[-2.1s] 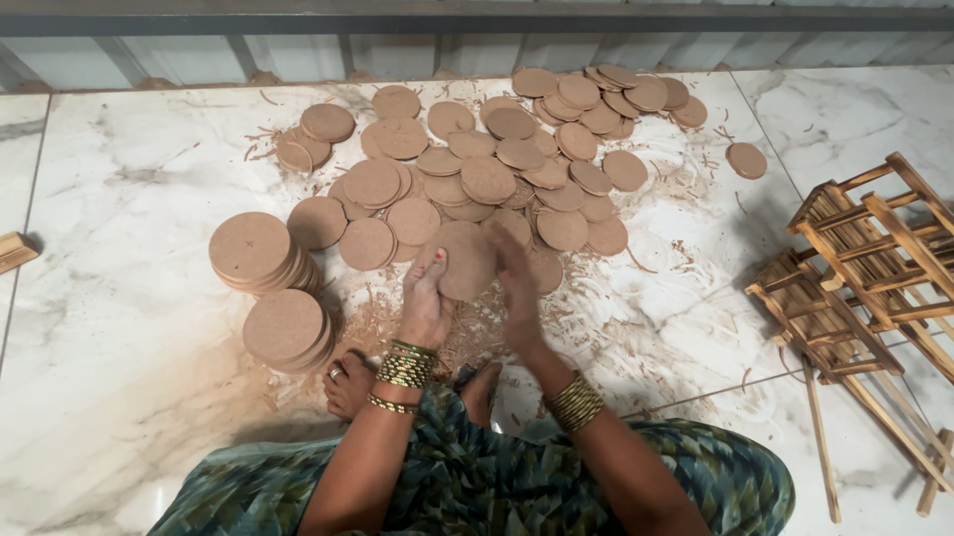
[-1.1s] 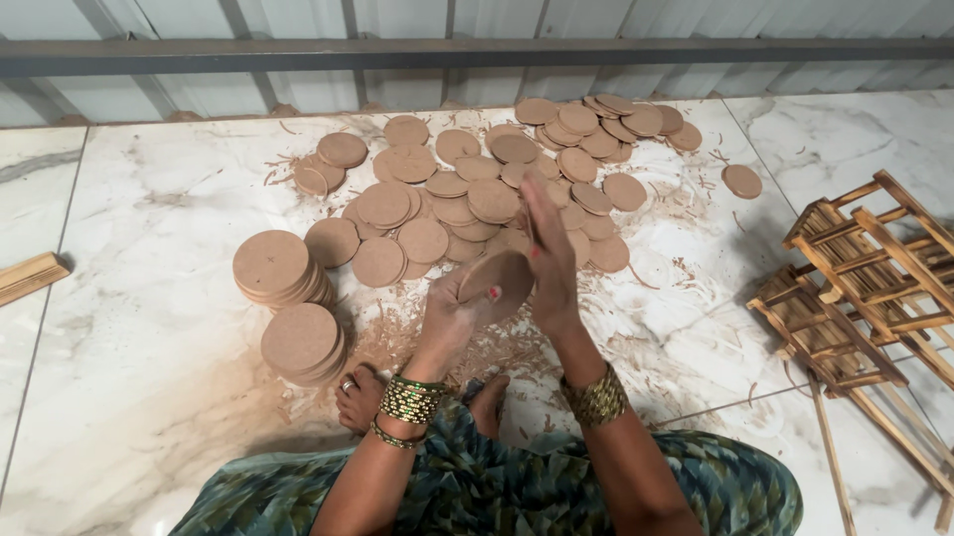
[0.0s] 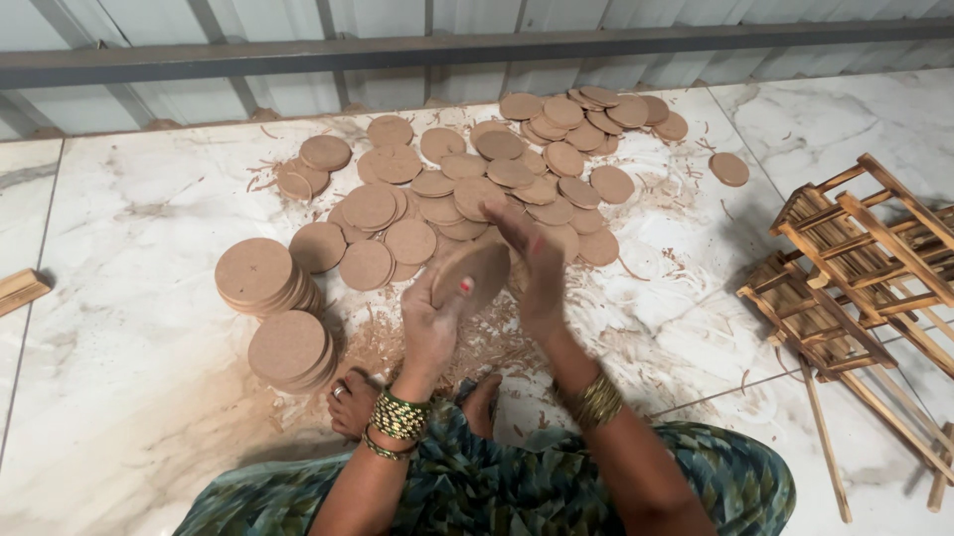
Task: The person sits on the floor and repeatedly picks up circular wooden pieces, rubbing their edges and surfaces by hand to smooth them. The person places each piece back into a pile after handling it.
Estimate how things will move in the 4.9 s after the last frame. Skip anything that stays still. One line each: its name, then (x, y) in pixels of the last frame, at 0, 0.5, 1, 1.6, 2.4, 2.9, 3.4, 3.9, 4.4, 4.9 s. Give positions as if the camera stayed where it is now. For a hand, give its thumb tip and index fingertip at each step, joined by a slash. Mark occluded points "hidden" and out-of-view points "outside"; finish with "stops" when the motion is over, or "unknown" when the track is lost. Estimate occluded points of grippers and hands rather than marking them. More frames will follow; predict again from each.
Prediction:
round wooden disc: (471, 277) (478, 294) (463, 296) (460, 293) (422, 272) (460, 278) (468, 291) (464, 291) (464, 294) (452, 292)
dark sandpaper piece: (510, 235) (492, 238) (468, 247) (468, 246) (488, 296) (531, 260) (464, 258) (461, 256) (465, 255) (460, 243)
left hand: (474, 286)/(471, 259) (446, 273)/(455, 263) (427, 276)/(445, 282) (406, 272)/(427, 279) (372, 276)/(397, 261) (470, 296)/(474, 272) (479, 301)/(482, 275) (477, 301)/(475, 273) (474, 301)/(471, 276) (457, 299)/(455, 272)
right hand: (513, 221)/(477, 210) (517, 212)/(472, 216) (488, 207)/(438, 223) (499, 210)/(440, 224) (460, 280)/(452, 285) (507, 266)/(504, 226) (502, 220)/(453, 232) (497, 213)/(445, 237) (490, 212)/(441, 244) (479, 211)/(432, 224)

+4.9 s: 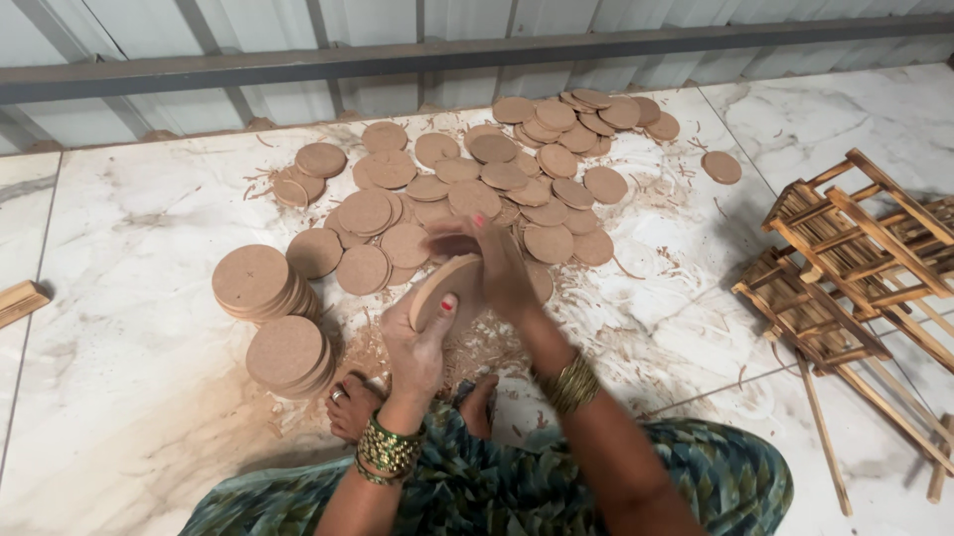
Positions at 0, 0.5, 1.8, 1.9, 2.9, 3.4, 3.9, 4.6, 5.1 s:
round wooden disc: (446, 293) (454, 270) (454, 305) (461, 302) (450, 296) (447, 297) (445, 294) (446, 297) (441, 284)
dark sandpaper piece: (453, 244) (517, 275) hidden hidden (459, 253) hidden hidden hidden hidden
left hand: (451, 300)/(449, 274) (443, 281)/(441, 255) (464, 315)/(476, 299) (471, 310)/(475, 292) (454, 324)/(456, 266) (442, 318)/(453, 273) (436, 290)/(435, 262) (460, 294)/(461, 279) (428, 282)/(430, 265)
right hand: (470, 213)/(425, 227) (484, 285)/(472, 267) (460, 263)/(439, 256) (457, 250)/(429, 271) (482, 236)/(440, 242) (468, 287)/(464, 236) (490, 291)/(474, 235) (471, 258)/(468, 222) (497, 300)/(482, 235)

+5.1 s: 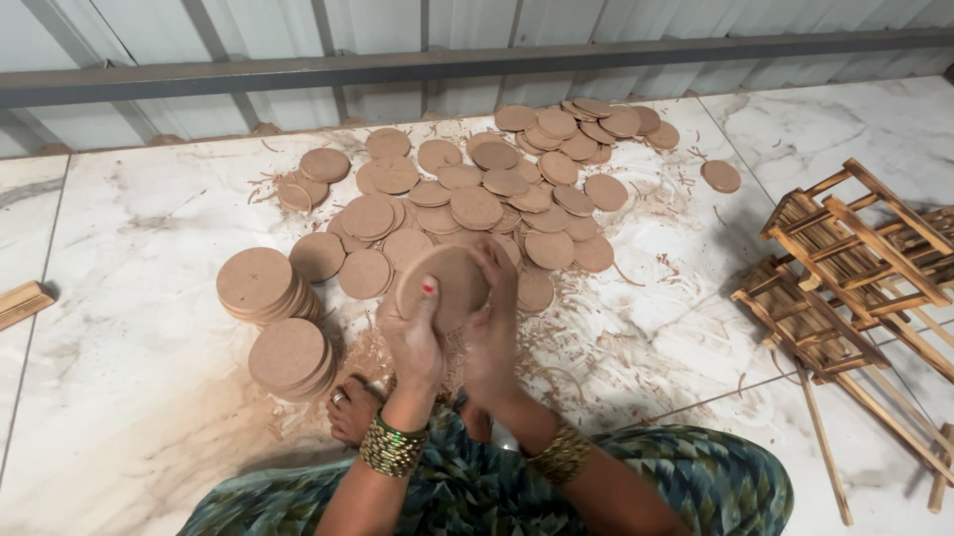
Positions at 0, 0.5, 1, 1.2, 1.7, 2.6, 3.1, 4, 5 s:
round wooden disc: (443, 287) (428, 278) (445, 277) (449, 285) (469, 282) (432, 274) (435, 287) hidden (451, 301)
dark sandpaper piece: hidden (495, 287) (511, 273) (502, 265) (477, 245) hidden hidden hidden hidden
left hand: (430, 286)/(433, 269) (382, 279)/(409, 258) (455, 281)/(451, 270) (465, 295)/(466, 278) (458, 269)/(444, 241) (386, 253)/(438, 225) (399, 261)/(442, 232) (426, 283)/(467, 269) (426, 278)/(461, 267)
right hand: (498, 302)/(484, 239) (503, 249)/(460, 264) (485, 273)/(491, 237) (481, 277)/(494, 223) (489, 248)/(478, 202) (404, 393)/(395, 274) (430, 381)/(417, 277) (449, 371)/(438, 266) (447, 354)/(445, 255)

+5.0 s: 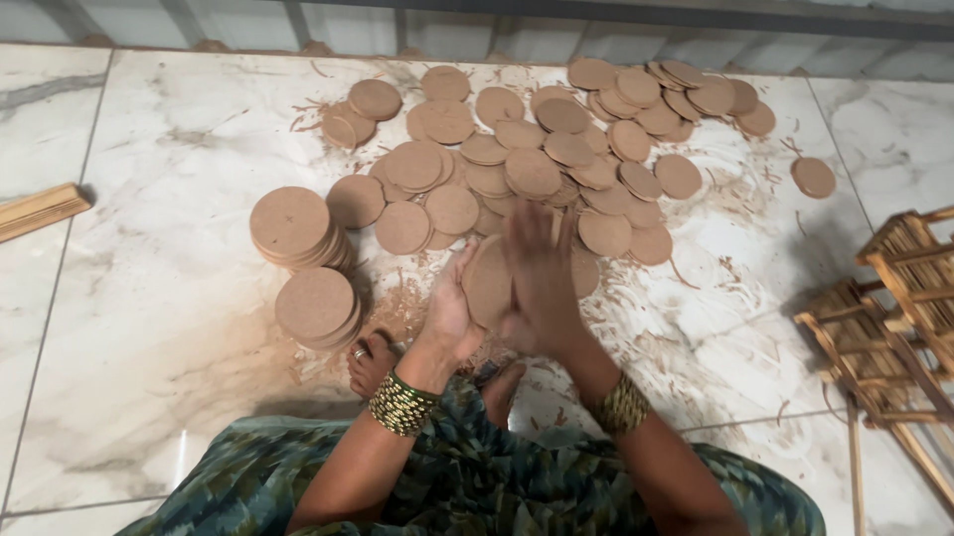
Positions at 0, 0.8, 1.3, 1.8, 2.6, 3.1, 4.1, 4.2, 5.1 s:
round wooden disc: (493, 280) (498, 278) (479, 267) (467, 261) (467, 265) (386, 301) (317, 303) stops
left hand: (471, 251)/(511, 244) (459, 249)/(500, 221) (435, 242)/(469, 216) (437, 239)/(488, 233) (449, 235)/(452, 214) (255, 198)/(182, 196) (287, 250)/(266, 262) (257, 241)/(228, 244) (457, 258)/(446, 240)
right hand: (486, 347)/(498, 232) (553, 255)/(537, 200) (522, 257)/(543, 208) (471, 313)/(465, 259) (466, 284)/(477, 229) (412, 291)/(404, 294) (422, 289)/(409, 263) (488, 267)/(481, 251) (550, 239)/(556, 226)

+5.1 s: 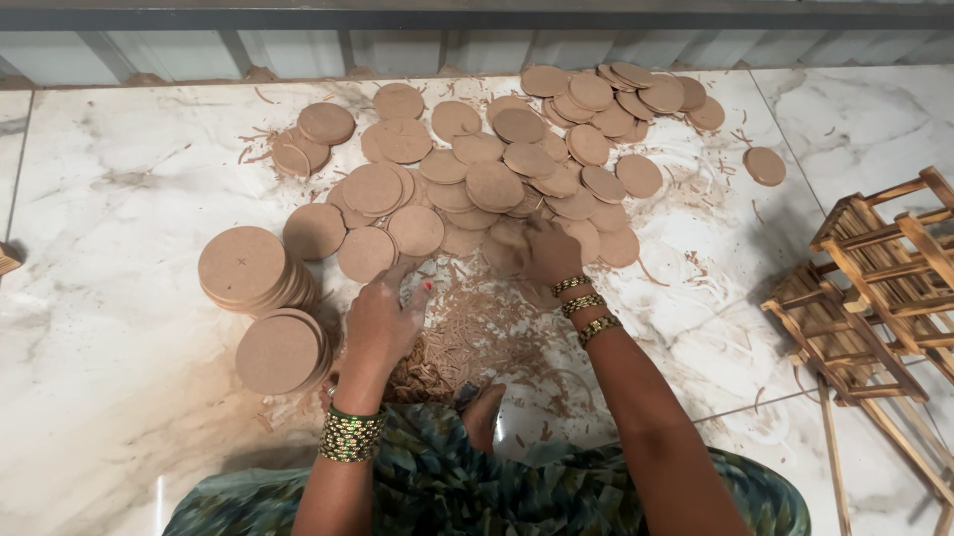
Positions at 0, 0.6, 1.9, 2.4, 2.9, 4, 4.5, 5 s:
round wooden disc: (511, 238) (490, 288) (467, 277) (474, 299) (471, 300) (469, 308) (467, 304) (472, 300)
dark sandpaper piece: hidden (525, 309) hidden hidden hidden hidden hidden (536, 277)
left hand: (424, 285)/(411, 267) (468, 302)/(457, 282) (475, 292)/(476, 255) (489, 310)/(485, 275) (472, 301)/(471, 267) (481, 321)/(487, 294) (472, 317)/(470, 280) (475, 307)/(469, 266)
right hand: (519, 250)/(524, 237) (517, 276)/(516, 296) (487, 239)/(486, 200) (477, 228)/(464, 225) (496, 223)/(471, 215) (473, 237)/(476, 192) (505, 239)/(487, 197) (508, 279)/(499, 250)

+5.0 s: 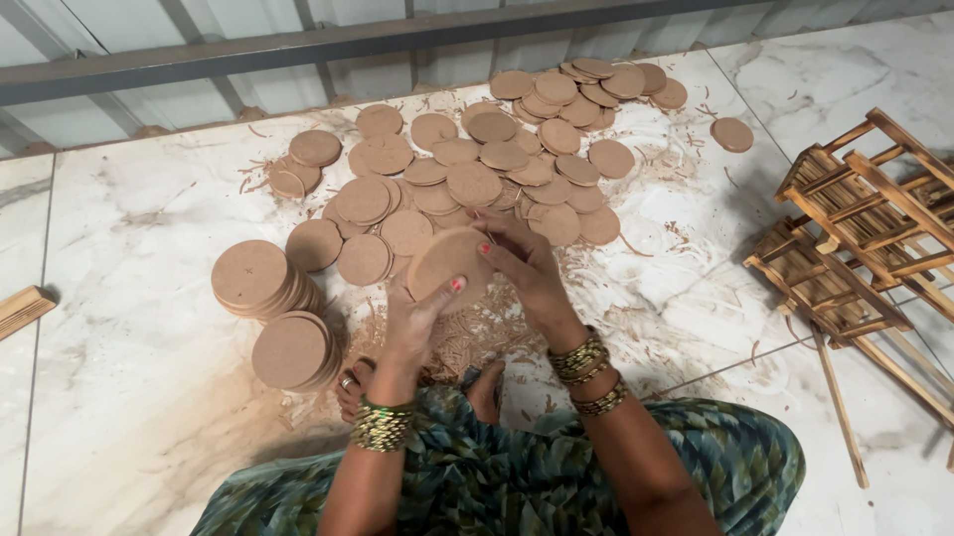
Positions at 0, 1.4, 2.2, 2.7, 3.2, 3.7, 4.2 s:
round wooden disc: (450, 268) (452, 269) (445, 281) (445, 281) (445, 290) (445, 298) hidden
dark sandpaper piece: (508, 246) (497, 245) (495, 247) (472, 246) hidden hidden hidden
left hand: (459, 281)/(450, 247) (455, 275)/(453, 248) (413, 264)/(422, 237) (404, 257)/(413, 232) (397, 275)/(415, 238) (406, 267)/(449, 243) (401, 266)/(430, 258)
right hand: (483, 250)/(472, 227) (521, 226)/(487, 207) (478, 244)/(486, 204) (500, 234)/(447, 212) (418, 307)/(391, 252) (416, 272)/(420, 213) (404, 332)/(394, 250)

